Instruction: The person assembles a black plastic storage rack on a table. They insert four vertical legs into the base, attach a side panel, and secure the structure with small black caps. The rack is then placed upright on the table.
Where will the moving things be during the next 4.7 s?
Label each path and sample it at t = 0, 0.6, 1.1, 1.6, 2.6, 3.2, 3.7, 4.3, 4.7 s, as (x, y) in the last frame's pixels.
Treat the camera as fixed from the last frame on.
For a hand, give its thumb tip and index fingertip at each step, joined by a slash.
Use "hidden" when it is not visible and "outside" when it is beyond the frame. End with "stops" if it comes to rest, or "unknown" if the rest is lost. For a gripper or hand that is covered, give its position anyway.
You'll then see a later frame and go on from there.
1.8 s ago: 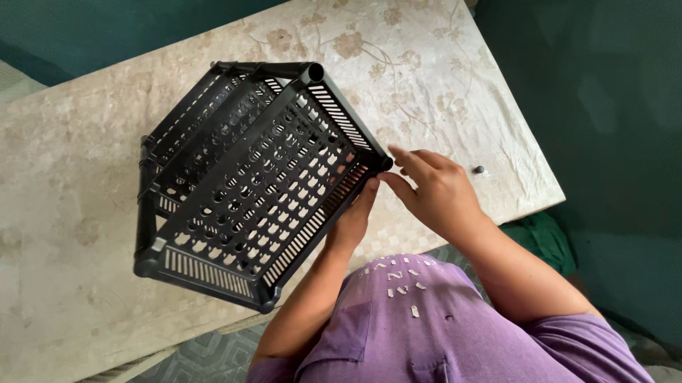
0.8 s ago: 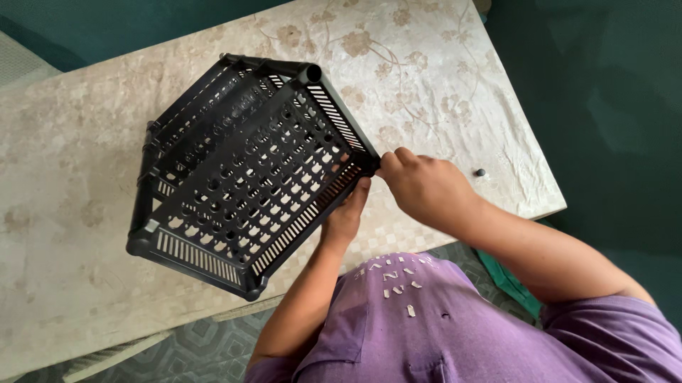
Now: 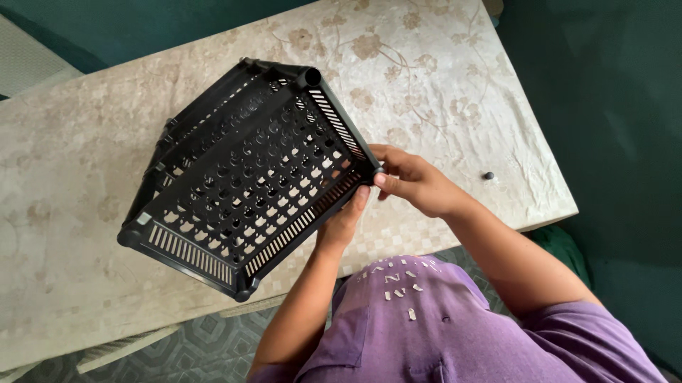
black plastic storage rack: (252, 177) (242, 184) (256, 153) (325, 115) (295, 114) (285, 108) (306, 100) (308, 100) (302, 103)
small black cap: (488, 176) (488, 176) (488, 176) (488, 176) hidden (422, 181) (419, 171) (418, 168) (415, 175)
left hand: (366, 186)/(368, 168) (358, 199)/(359, 180) (348, 215)/(345, 202) (332, 219)/(334, 217) (371, 206)/(376, 195) (366, 195)/(370, 173) (385, 192)/(392, 172) (384, 191)/(394, 174) (377, 194)/(383, 173)
right hand: (375, 180)/(358, 157) (374, 189)/(361, 177) (398, 174)/(393, 137) (417, 186)/(407, 162) (461, 176)/(472, 158) (423, 188)/(427, 175) (419, 180)/(422, 166) (423, 175)/(426, 170) (416, 179)/(417, 154)

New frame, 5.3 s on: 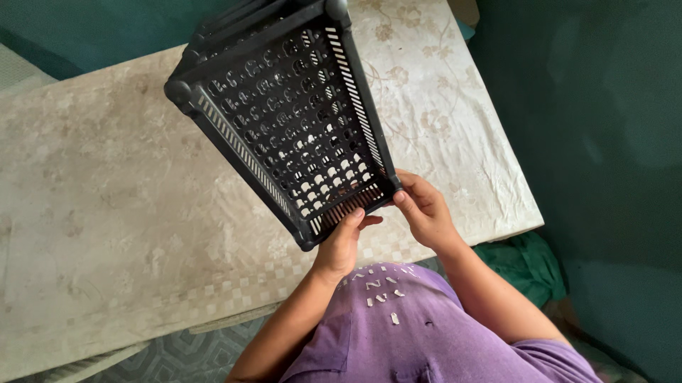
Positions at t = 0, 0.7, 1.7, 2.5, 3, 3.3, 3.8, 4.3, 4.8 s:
black plastic storage rack: (290, 119) (321, 91) (336, 121) (340, 115) (360, 104) (358, 98) (384, 110) (383, 120) (402, 123)
left hand: (359, 211)/(366, 190) (406, 182)/(422, 160) (217, 233)/(206, 230) (253, 207)/(252, 197) (273, 197)/(257, 183) (256, 211)/(244, 184) (304, 209)/(294, 198) (309, 223)/(293, 195) (313, 226)/(314, 216)
right hand: (399, 195)/(386, 178) (366, 169)/(361, 159) (414, 91)/(406, 86) (431, 200)/(449, 197) (302, 214)/(288, 194) (299, 207)/(288, 187) (281, 197)/(288, 183) (289, 196)/(286, 177) (304, 223)/(309, 215)

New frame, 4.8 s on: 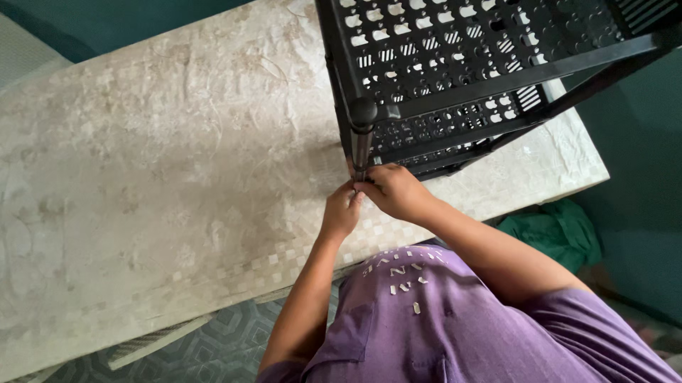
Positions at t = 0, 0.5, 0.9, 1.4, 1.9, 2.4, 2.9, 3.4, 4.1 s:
black plastic storage rack: (469, 69) (466, 80) (459, 85) (460, 85) (479, 79) (447, 45) (426, 31) (442, 18) (437, 21)
left hand: (362, 192)/(362, 181) (363, 195)/(361, 185) (362, 209)/(353, 195) (360, 201)/(354, 199) (332, 157)/(316, 134) (385, 172)/(374, 161) (387, 183)/(367, 167) (430, 151)/(432, 144) (431, 158)/(421, 139)
right hand: (361, 188)/(366, 179) (356, 188)/(359, 182) (357, 190)/(354, 181) (353, 195)/(358, 186) (396, 216)/(390, 209) (471, 164)/(465, 146) (514, 133)/(529, 121) (476, 95)/(477, 80) (471, 110)/(458, 104)

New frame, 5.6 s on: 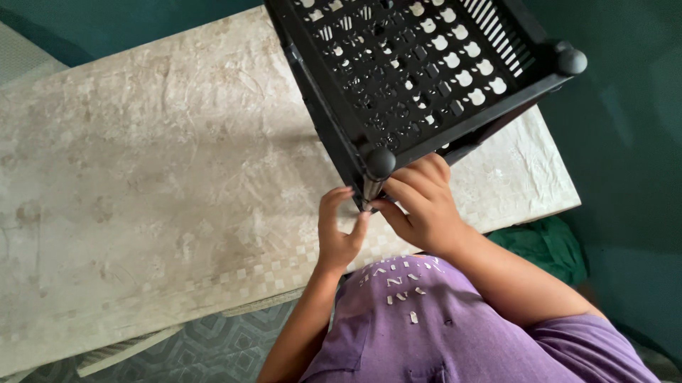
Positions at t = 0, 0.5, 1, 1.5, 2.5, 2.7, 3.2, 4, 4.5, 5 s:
black plastic storage rack: (410, 85) (404, 88) (406, 84) (367, 76) (422, 27) (432, 26) (423, 37) (415, 40) (406, 55) (409, 62)
left hand: (367, 215)/(352, 195) (367, 215)/(369, 207) (367, 214)/(368, 199) (319, 208)/(298, 200) (362, 166)/(359, 137) (369, 148)/(379, 129) (378, 164)/(381, 139) (370, 190)/(364, 174) (374, 189)/(359, 177) (368, 203)/(337, 181)
right hand: (381, 200)/(390, 189) (365, 215)/(368, 204) (363, 215)/(364, 203) (421, 196)/(415, 185) (447, 110)/(429, 92) (404, 110)/(383, 77) (415, 119)/(377, 104) (377, 170)/(381, 136) (359, 179)/(370, 164) (377, 181)/(386, 156)

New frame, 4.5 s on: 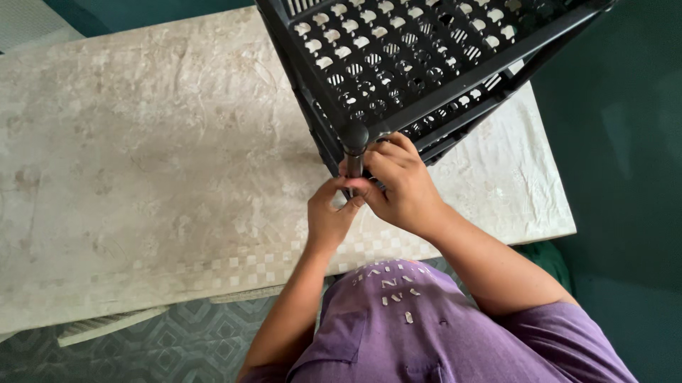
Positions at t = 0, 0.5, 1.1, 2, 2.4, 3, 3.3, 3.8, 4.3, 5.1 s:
black plastic storage rack: (410, 72) (412, 79) (405, 84) (394, 101) (381, 98) (474, 97) (509, 72) (496, 61) (503, 53) (473, 78)
left hand: (364, 196)/(352, 183) (356, 209)/(329, 183) (359, 212)/(361, 206) (357, 223)/(347, 207) (351, 212)/(348, 219) (347, 181)/(339, 165) (421, 143)/(423, 125) (425, 164)/(432, 151) (444, 162)/(437, 144) (404, 190)/(401, 177)
right hand: (348, 183)/(361, 170) (365, 188)/(376, 165) (354, 212)/(366, 207) (354, 209)/(360, 202) (350, 208)/(353, 200) (453, 212)/(452, 194) (473, 200)/(477, 183) (531, 181)/(547, 184) (483, 145)/(462, 110) (407, 174)/(410, 157)

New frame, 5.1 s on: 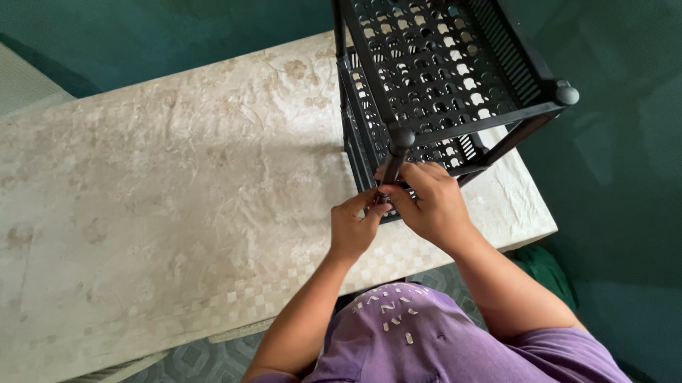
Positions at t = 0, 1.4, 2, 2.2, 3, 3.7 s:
black plastic storage rack: (437, 96) (430, 122) (434, 126) (434, 125) (410, 112) (387, 110)
left hand: (388, 204)/(384, 192) (377, 225)/(374, 215) (377, 234)/(369, 211) (372, 236)/(361, 221) (376, 235)/(370, 228) (376, 245)/(372, 227)
right hand: (385, 187)/(386, 171) (374, 218)/(376, 210) (374, 221)/(375, 210) (372, 223)/(372, 210) (378, 232)/(373, 224) (434, 193)/(432, 178)

